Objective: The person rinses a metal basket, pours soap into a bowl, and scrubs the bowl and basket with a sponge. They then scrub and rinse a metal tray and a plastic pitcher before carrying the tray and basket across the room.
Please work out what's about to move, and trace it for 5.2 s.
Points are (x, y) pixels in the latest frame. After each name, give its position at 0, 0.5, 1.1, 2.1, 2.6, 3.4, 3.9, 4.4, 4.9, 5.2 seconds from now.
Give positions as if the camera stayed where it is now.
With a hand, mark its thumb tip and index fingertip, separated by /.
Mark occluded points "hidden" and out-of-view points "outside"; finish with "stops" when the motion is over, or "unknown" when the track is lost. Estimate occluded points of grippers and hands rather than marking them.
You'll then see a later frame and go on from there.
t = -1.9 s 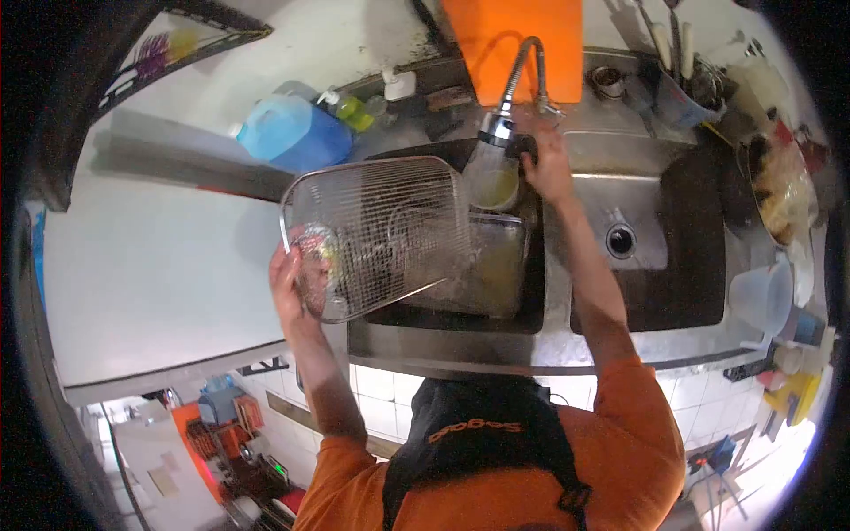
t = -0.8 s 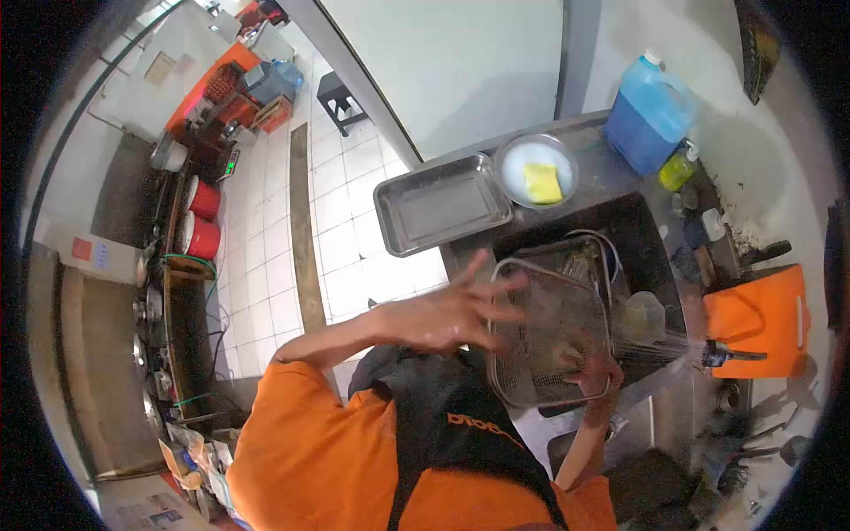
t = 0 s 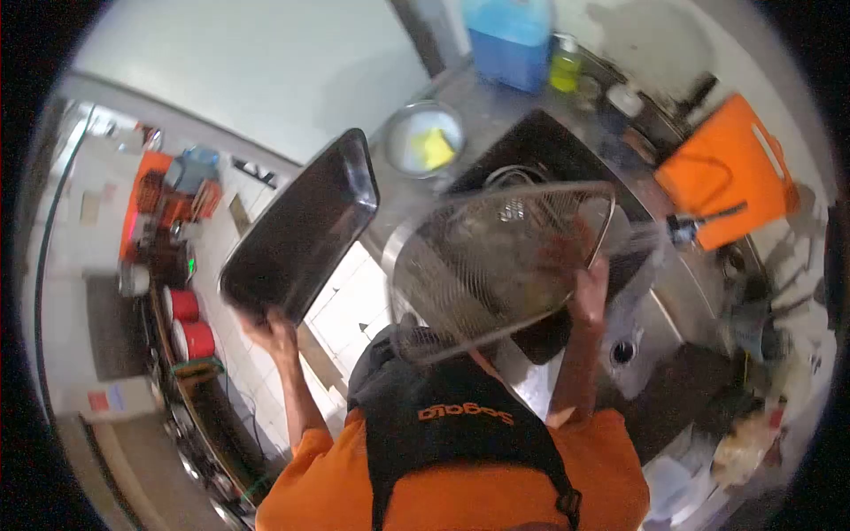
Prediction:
wire mesh basket: (498, 265) (664, 180) (500, 239) (303, 283) (219, 329) (206, 370) (178, 375) (164, 364) (145, 336) (143, 333)
stainless steel tray: (300, 228) (434, 238) (466, 238) (282, 269) (219, 325) (215, 363) (183, 371) (167, 361) (148, 333) (146, 331)
left hand: (270, 304)/(245, 288) (343, 281)/(336, 261) (358, 244)/(370, 243) (279, 347)/(243, 328) (235, 373)/(209, 365) (228, 397)/(229, 393) (191, 387)/(192, 385) (173, 372)/(174, 370) (154, 340)/(155, 338) (152, 332)/(153, 330)
right hand: (571, 258)/(577, 230) (704, 257)/(722, 245) (565, 255)/(573, 232) (580, 206)/(570, 201) (529, 230)/(526, 231) (378, 271)/(394, 271) (223, 255)/(226, 245) (211, 272)/(214, 263) (196, 277)/(201, 274) (156, 261)/(158, 258)

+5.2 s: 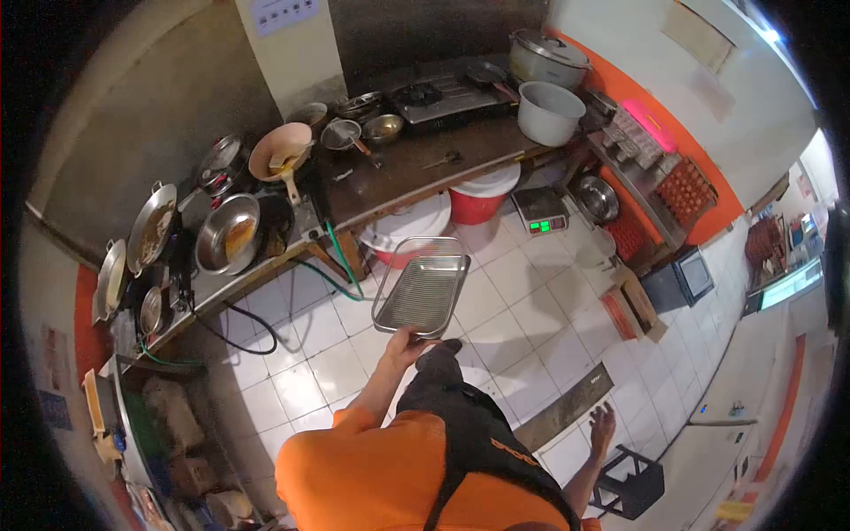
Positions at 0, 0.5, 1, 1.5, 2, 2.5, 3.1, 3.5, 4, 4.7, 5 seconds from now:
wire mesh basket: (417, 288) (365, 182) (360, 188) (354, 195) (354, 195) hidden hidden hidden hidden hidden hidden
stainless steel tray: (424, 296) (360, 184) (355, 190) (350, 195) (350, 195) hidden hidden hidden hidden hidden hidden
left hand: (418, 325)/(424, 319) (379, 206)/(382, 204) (444, 248)/(446, 258) (499, 390)/(494, 391) (481, 497)/(482, 490) outside outside unknown
right hand: (599, 414)/(603, 407) (531, 448)/(525, 447) (413, 462)/(407, 463) outside/(390, 530) outside outside unknown

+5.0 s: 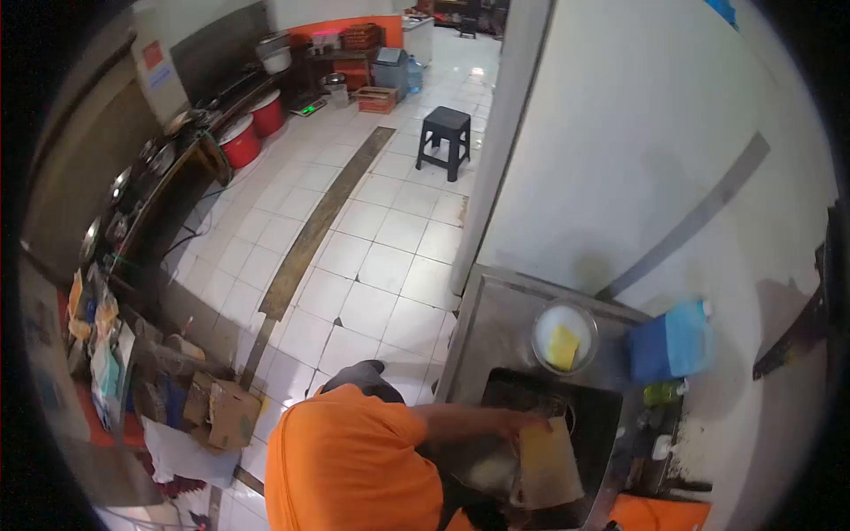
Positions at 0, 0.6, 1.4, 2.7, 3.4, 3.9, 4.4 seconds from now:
translucent plastic pitcher: (549, 462) (547, 426) (547, 443) (585, 452) (593, 447) (587, 446) (552, 434)
yellow-green sponge: (562, 346) (562, 346) (612, 469) hidden hidden hidden (577, 458)
left hand: (535, 438)/(551, 430) (539, 443)/(560, 396) (550, 403)/(554, 394) (609, 431)/(599, 433) (615, 431)/(604, 430) (593, 434)/(588, 431) (538, 452)/(549, 427)
right hand: (543, 493)/(542, 489) (603, 464)/(606, 459) (622, 468)/(623, 462) (564, 442)/(571, 438) (562, 443)/(566, 438) (565, 442)/(568, 436) (598, 442)/(596, 438)

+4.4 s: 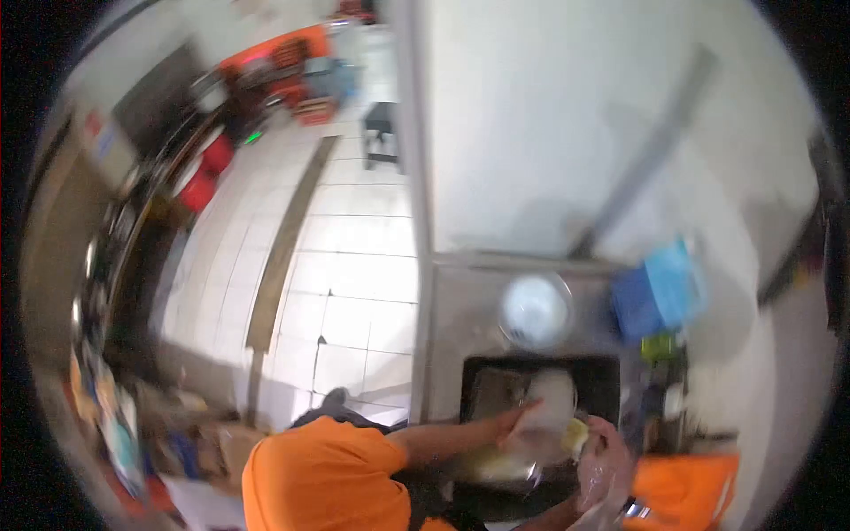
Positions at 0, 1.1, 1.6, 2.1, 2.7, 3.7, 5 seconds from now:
translucent plastic pitcher: (545, 414) (565, 480) (591, 489) (577, 462) (590, 444) (583, 493) (582, 476)
yellow-green sponge: (575, 437) (541, 307) stops
left hand: (531, 438)/(539, 408) (583, 481)/(597, 460) (589, 499)/(607, 484) (579, 436)/(577, 403) (588, 458)/(636, 411) (616, 494)/(632, 490) (553, 466)/(554, 465)
right hand: (588, 421)/(587, 416) (602, 446)/(611, 436) (597, 426)/(606, 415) (590, 430)/(598, 421) (590, 450)/(590, 436) (576, 509)/(582, 503) (542, 482)/(567, 476)

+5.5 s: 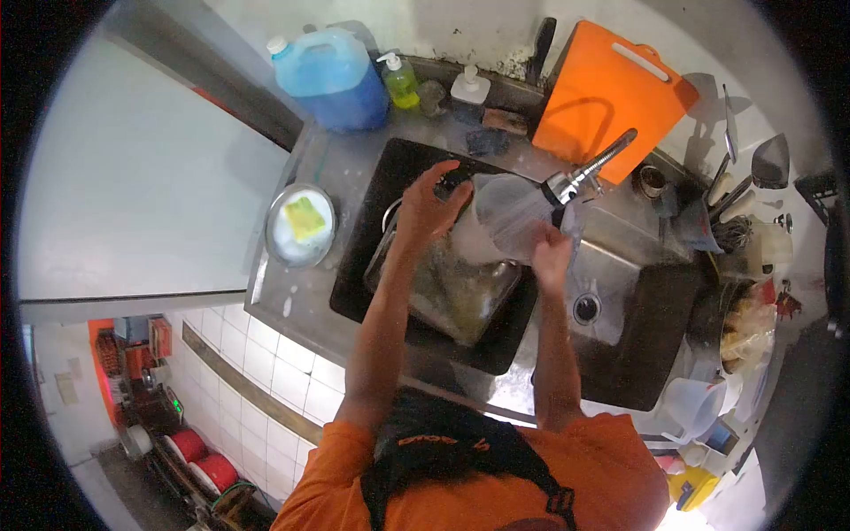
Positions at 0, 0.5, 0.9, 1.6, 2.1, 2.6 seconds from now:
translucent plastic pitcher: (502, 220) (498, 237) (493, 227) (481, 233) (482, 239) (500, 222)
left hand: (468, 188)/(452, 163) (486, 198)/(480, 168) (460, 245)/(458, 218) (473, 241)/(480, 232) (460, 229)/(449, 210) (469, 192)/(448, 181)
right hand: (536, 235)/(533, 228) (536, 237)/(535, 236) (517, 247)/(522, 231) (527, 194)/(510, 193) (518, 248)/(519, 232) (536, 232)/(534, 242)

